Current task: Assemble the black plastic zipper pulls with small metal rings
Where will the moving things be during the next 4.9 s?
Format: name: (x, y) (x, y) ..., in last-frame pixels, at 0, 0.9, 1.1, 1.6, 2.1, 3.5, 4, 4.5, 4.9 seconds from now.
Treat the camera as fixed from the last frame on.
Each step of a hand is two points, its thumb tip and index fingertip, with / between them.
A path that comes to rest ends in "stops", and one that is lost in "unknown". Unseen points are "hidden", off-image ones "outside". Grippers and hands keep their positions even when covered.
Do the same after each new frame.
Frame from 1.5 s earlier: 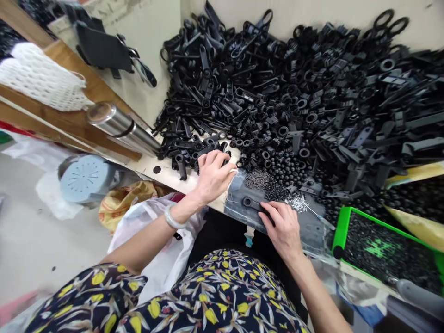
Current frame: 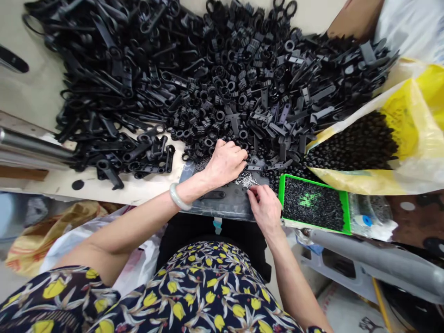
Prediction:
gray electric screwdriver: (380, 259) (380, 259) (380, 259) (380, 259) (380, 259) (380, 259) (380, 259) (271, 216) (238, 200)
left hand: (244, 162)/(245, 164) (218, 208)/(221, 201) (217, 204)/(224, 193) (222, 197)/(225, 190) (222, 197)/(223, 192) (222, 196)/(226, 193) (224, 196)/(225, 195) stops
right hand: (251, 191)/(249, 191) (238, 200)/(237, 202) (237, 201)/(236, 202) (237, 200)/(235, 201) (237, 200)/(236, 201) (224, 195)/(224, 194) (314, 253)/(327, 247) (255, 198)/(260, 191) (232, 187)/(235, 183)

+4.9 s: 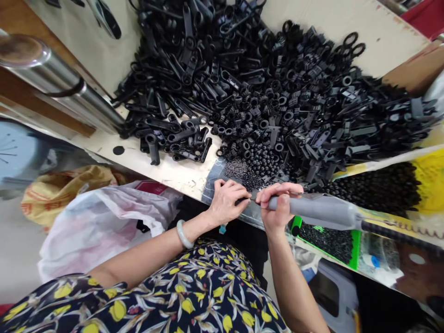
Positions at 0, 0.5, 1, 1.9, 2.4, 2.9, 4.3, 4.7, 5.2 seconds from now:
black plastic pull with ring end: hidden hidden hidden hidden hidden hidden (222, 196) (214, 187) (226, 178)
gray electric screwdriver: (316, 210) (307, 205) (293, 198) hidden hidden (366, 283) stops
left hand: (251, 200)/(249, 200) (250, 200)/(249, 200) (249, 199)/(247, 200) (200, 213)/(202, 209) (175, 182)/(173, 166) (212, 150)/(210, 136) (232, 200)/(228, 192) (224, 193)/(220, 184) (230, 179)/(228, 184)
right hand: (283, 195)/(282, 191) (277, 192)/(277, 192) (258, 186)/(260, 194) unknown

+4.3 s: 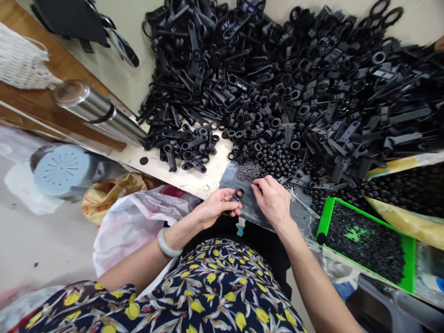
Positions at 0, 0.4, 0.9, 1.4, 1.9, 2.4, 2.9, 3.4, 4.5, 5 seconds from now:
black plastic pull with ring end: (234, 200) (226, 191) (238, 181) (241, 183) (234, 187) (239, 188) (241, 194) (240, 194) (240, 198) (239, 204)
left hand: (244, 204)/(242, 196) (236, 197)/(232, 188) (242, 183)/(241, 188) (239, 185)/(244, 183) (234, 189)/(239, 188) (252, 191)/(250, 193) (256, 193)/(251, 199) (256, 193)/(249, 200) (258, 195)/(251, 203) (247, 206)/(249, 198)
right hand: (254, 184)/(254, 185) (258, 187)/(256, 187) (258, 189)/(256, 189) (257, 190)/(254, 191) (259, 194)/(254, 194) (263, 194)/(260, 193) (258, 195)/(254, 197) (257, 195)/(253, 196) (257, 201)/(255, 196) (253, 206)/(250, 202)

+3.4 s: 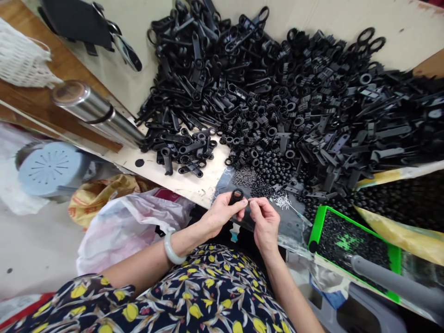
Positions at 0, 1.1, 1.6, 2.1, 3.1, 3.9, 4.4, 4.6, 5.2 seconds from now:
black plastic pull with ring end: (235, 201) (235, 204) (234, 210) (234, 211) (233, 210) (233, 209) (233, 207) (233, 206) (232, 211)
left hand: (252, 200)/(244, 207) (253, 202)/(246, 209) (242, 212)/(244, 205) (240, 218)/(242, 208) (238, 224)/(238, 214) (235, 222)/(239, 212) (234, 225)/(239, 212) (234, 227)/(239, 210) (240, 211)/(242, 209)
right hand: (252, 202)/(248, 203) (252, 207)/(250, 203) (248, 213)/(245, 209) (242, 214)/(238, 211) (240, 215)/(237, 212) (238, 211)/(238, 210) (239, 210)/(237, 215) (239, 215)/(233, 214) (283, 197)/(275, 188)

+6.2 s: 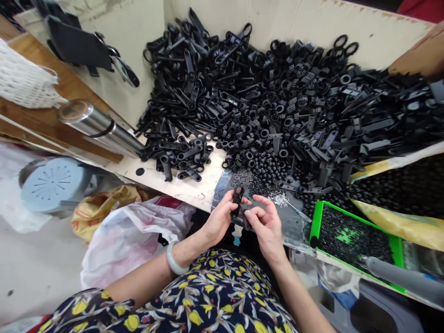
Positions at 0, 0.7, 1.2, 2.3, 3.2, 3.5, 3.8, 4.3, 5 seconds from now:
black plastic pull with ring end: (237, 203) (242, 204) (241, 204) (235, 200) (228, 210) (237, 215) (248, 201) (258, 207) (246, 210)
left hand: (239, 206)/(244, 195) (246, 204)/(248, 199) (243, 202)/(246, 200) (238, 200)/(245, 198) (232, 222)/(243, 215) (234, 220)/(246, 210) (223, 191)/(229, 185) (267, 184)/(271, 184) (259, 210)/(259, 203)
right hand: (249, 210)/(253, 199) (246, 208)/(247, 210) (244, 208)/(246, 212) (241, 217)/(240, 206) (245, 219)/(237, 205) (242, 222)/(241, 219) (256, 212)/(255, 212) (258, 212)/(255, 209) (275, 215)/(271, 210)

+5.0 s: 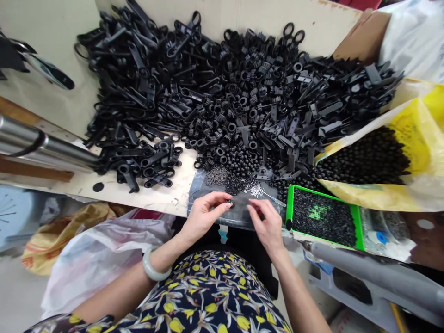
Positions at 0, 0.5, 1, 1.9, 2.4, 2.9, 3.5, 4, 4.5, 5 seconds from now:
black plastic pull with ring end: (219, 207) (223, 207) (227, 207) hidden hidden hidden (228, 204) stops
gray electric screwdriver: (376, 272) (376, 272) (376, 272) (376, 272) (381, 246) (285, 213) (263, 204) (264, 204) (257, 204) (341, 266)
left hand: (231, 205)/(232, 198) (231, 207)/(234, 202) (234, 206)/(235, 202) (235, 207)/(235, 205) (234, 206)/(235, 205) (234, 206)/(236, 205) (234, 206)/(235, 206) (234, 206)/(235, 207) (234, 205)/(233, 207) (235, 207)/(234, 202)
right hand: (250, 206)/(246, 202) (246, 192)/(245, 194) (250, 197)/(247, 198) (257, 236)/(254, 229) (326, 228)/(341, 209) (251, 207)/(257, 199) (242, 194)/(247, 195) (241, 195)/(247, 196) (234, 195)/(241, 198) (295, 244)/(292, 231)

